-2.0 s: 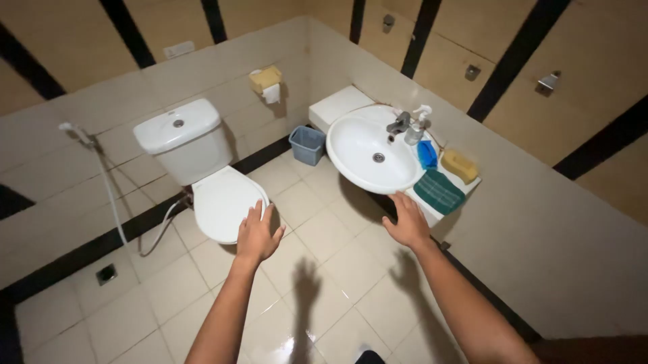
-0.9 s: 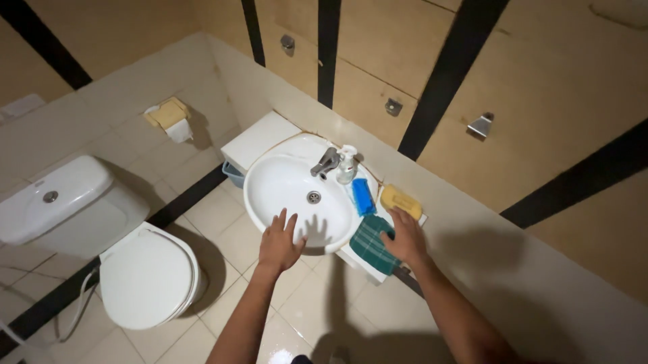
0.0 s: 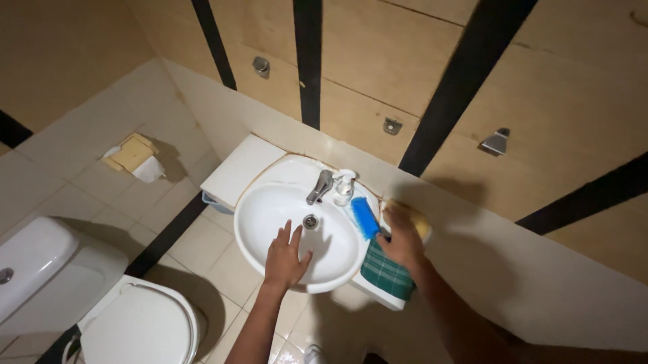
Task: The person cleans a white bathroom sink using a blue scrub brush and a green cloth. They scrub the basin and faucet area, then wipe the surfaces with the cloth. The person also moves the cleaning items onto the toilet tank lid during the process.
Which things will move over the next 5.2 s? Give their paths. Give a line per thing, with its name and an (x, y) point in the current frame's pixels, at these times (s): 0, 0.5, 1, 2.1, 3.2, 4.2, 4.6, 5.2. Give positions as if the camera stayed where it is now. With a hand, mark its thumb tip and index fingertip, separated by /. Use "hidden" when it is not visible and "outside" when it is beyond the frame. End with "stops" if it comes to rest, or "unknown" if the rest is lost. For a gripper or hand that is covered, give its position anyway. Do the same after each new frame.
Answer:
clear spray bottle with white trigger: (343, 189) (343, 189) (343, 189) (354, 192) (347, 193) (313, 248) (315, 243) (310, 239)
left hand: (311, 252)/(299, 226) (323, 244)/(308, 221) (352, 245)/(336, 223) (355, 194)/(348, 174) (348, 197)/(343, 176) (306, 246)/(310, 230) (315, 255)/(302, 228) (309, 245)/(296, 228)
right hand: (378, 235)/(385, 209) (384, 218)/(384, 195) (381, 219)/(378, 199) (352, 195)/(349, 173) (349, 197)/(343, 185) (314, 255)/(306, 238) (319, 251)/(309, 236) (308, 250)/(299, 222)

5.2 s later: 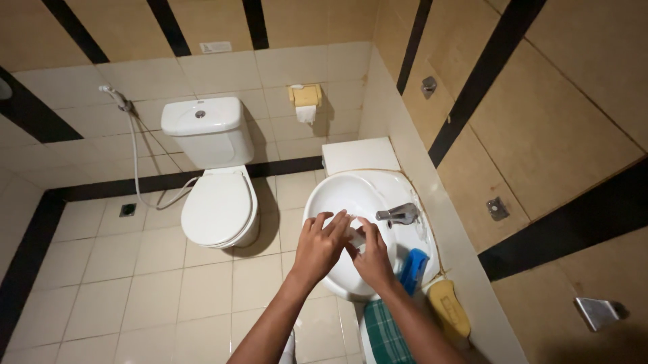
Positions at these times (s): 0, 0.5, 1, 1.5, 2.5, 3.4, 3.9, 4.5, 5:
clear spray bottle with white trigger: (356, 239) (351, 238) (354, 239) (352, 239) (324, 215) (345, 194) (364, 176) (369, 171) (362, 172)
left hand: (347, 236)/(350, 215) (344, 236)/(346, 216) (345, 237)/(346, 215) (345, 234)/(346, 214) (311, 207)/(315, 191) (334, 181)/(338, 171) (354, 170)/(357, 162) (360, 162)/(362, 155) (353, 161)/(354, 157)
right hand: (347, 244)/(358, 217) (343, 245)/(352, 212) (346, 246)/(354, 217) (348, 247)/(354, 219) (314, 221)/(331, 199) (339, 198)/(353, 184) (358, 178)/(368, 166) (364, 173)/(375, 163) (358, 176)/(366, 163)

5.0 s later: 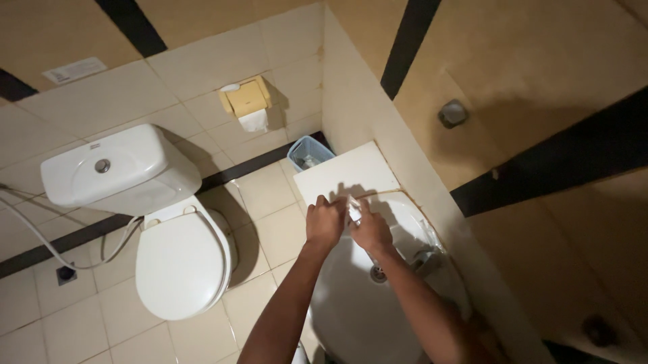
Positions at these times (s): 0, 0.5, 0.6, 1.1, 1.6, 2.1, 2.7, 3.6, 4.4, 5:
clear spray bottle with white trigger: (355, 215) (338, 221) (333, 223) (311, 233) (313, 241) (342, 244) (372, 244) (365, 233) (350, 221) (321, 227)
left hand: (344, 211)/(343, 202) (323, 222)/(325, 213) (319, 225)/(319, 215) (297, 233)/(295, 221) (298, 239)/(297, 228) (323, 234)/(325, 222) (363, 246)/(367, 221) (350, 220)/(353, 208) (331, 219)/(336, 205) (305, 229)/(306, 215)
right hand: (352, 223)/(358, 200) (335, 230)/(339, 213) (329, 231)/(334, 212) (307, 241)/(312, 217) (310, 251)/(314, 218) (335, 247)/(344, 215) (361, 248)/(383, 226) (355, 237)/(367, 214) (344, 227)/(352, 201) (320, 235)/(322, 218)

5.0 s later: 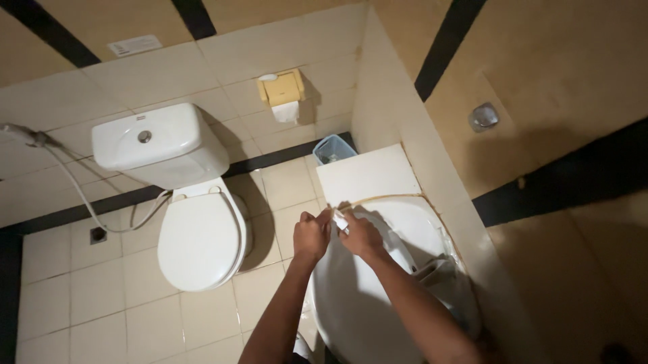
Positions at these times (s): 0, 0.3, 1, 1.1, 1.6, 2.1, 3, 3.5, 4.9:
clear spray bottle with white trigger: (343, 224) (331, 228) (329, 234) (332, 239) (345, 242) (347, 252) (319, 250) (318, 232) (359, 222)
left hand: (327, 225)/(330, 211) (316, 230)/(316, 214) (314, 233)/(314, 218) (317, 234)/(317, 220) (333, 236)/(335, 218) (333, 244)/(338, 227) (305, 244)/(311, 229) (306, 225)/(309, 209) (344, 215)/(352, 201)
right hand: (342, 233)/(345, 216) (326, 238)/(331, 213) (321, 243)/(327, 220) (322, 248)/(329, 220) (341, 252)/(348, 221) (339, 258)/(356, 230) (312, 257)/(330, 233) (310, 241)/(325, 219) (352, 228)/(365, 205)

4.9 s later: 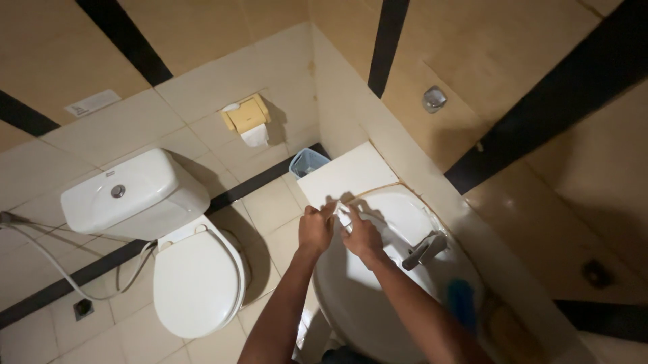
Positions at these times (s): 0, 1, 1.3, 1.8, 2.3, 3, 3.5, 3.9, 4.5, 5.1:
clear spray bottle with white trigger: (347, 222) (362, 211) (368, 203) (367, 204) (368, 225) (355, 253) (357, 229) (353, 215) stops
left hand: (332, 219)/(336, 204) (346, 207)/(349, 193) (356, 197)/(358, 183) (361, 193)/(369, 181) (361, 211)/(374, 201) (349, 237)/(360, 226) (355, 209)/(366, 203) (355, 193)/(368, 189) (351, 195)/(363, 191) (347, 192)/(361, 185)
right hand: (342, 229)/(349, 205) (357, 218)/(366, 193) (360, 210)/(374, 188) (357, 206)/(382, 192) (354, 226)/(385, 217) (341, 252)/(371, 242) (345, 226)/(372, 226) (345, 209)/(366, 216) (343, 210)/(359, 215) (339, 209)/(365, 208)

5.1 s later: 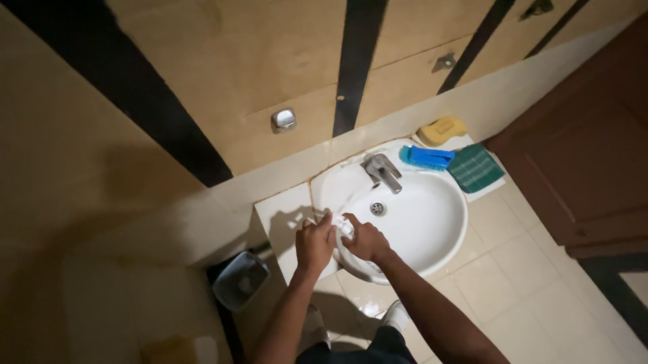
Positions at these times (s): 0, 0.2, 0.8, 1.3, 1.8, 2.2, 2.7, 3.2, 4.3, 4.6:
clear spray bottle with white trigger: (347, 230) (353, 232) (375, 238) (385, 245) (388, 256) (390, 264) (393, 276) (407, 291) (434, 318) (433, 310)
left hand: (334, 228)/(330, 211) (338, 232)/(333, 220) (366, 241)/(355, 231) (377, 254)/(365, 245) (377, 261)/(364, 252) (380, 272)/(368, 264) (375, 284)/(367, 272) (396, 299)/(384, 286) (431, 333)/(412, 316) (436, 327)/(416, 310)
right hand: (344, 241)/(345, 214) (351, 241)/(351, 224) (377, 250)/(364, 222) (387, 257)/(375, 237) (390, 269)/(373, 241) (392, 274)/(382, 259) (394, 285)/(377, 263) (412, 303)/(393, 277) (436, 330)/(418, 302) (436, 324)/(419, 294)

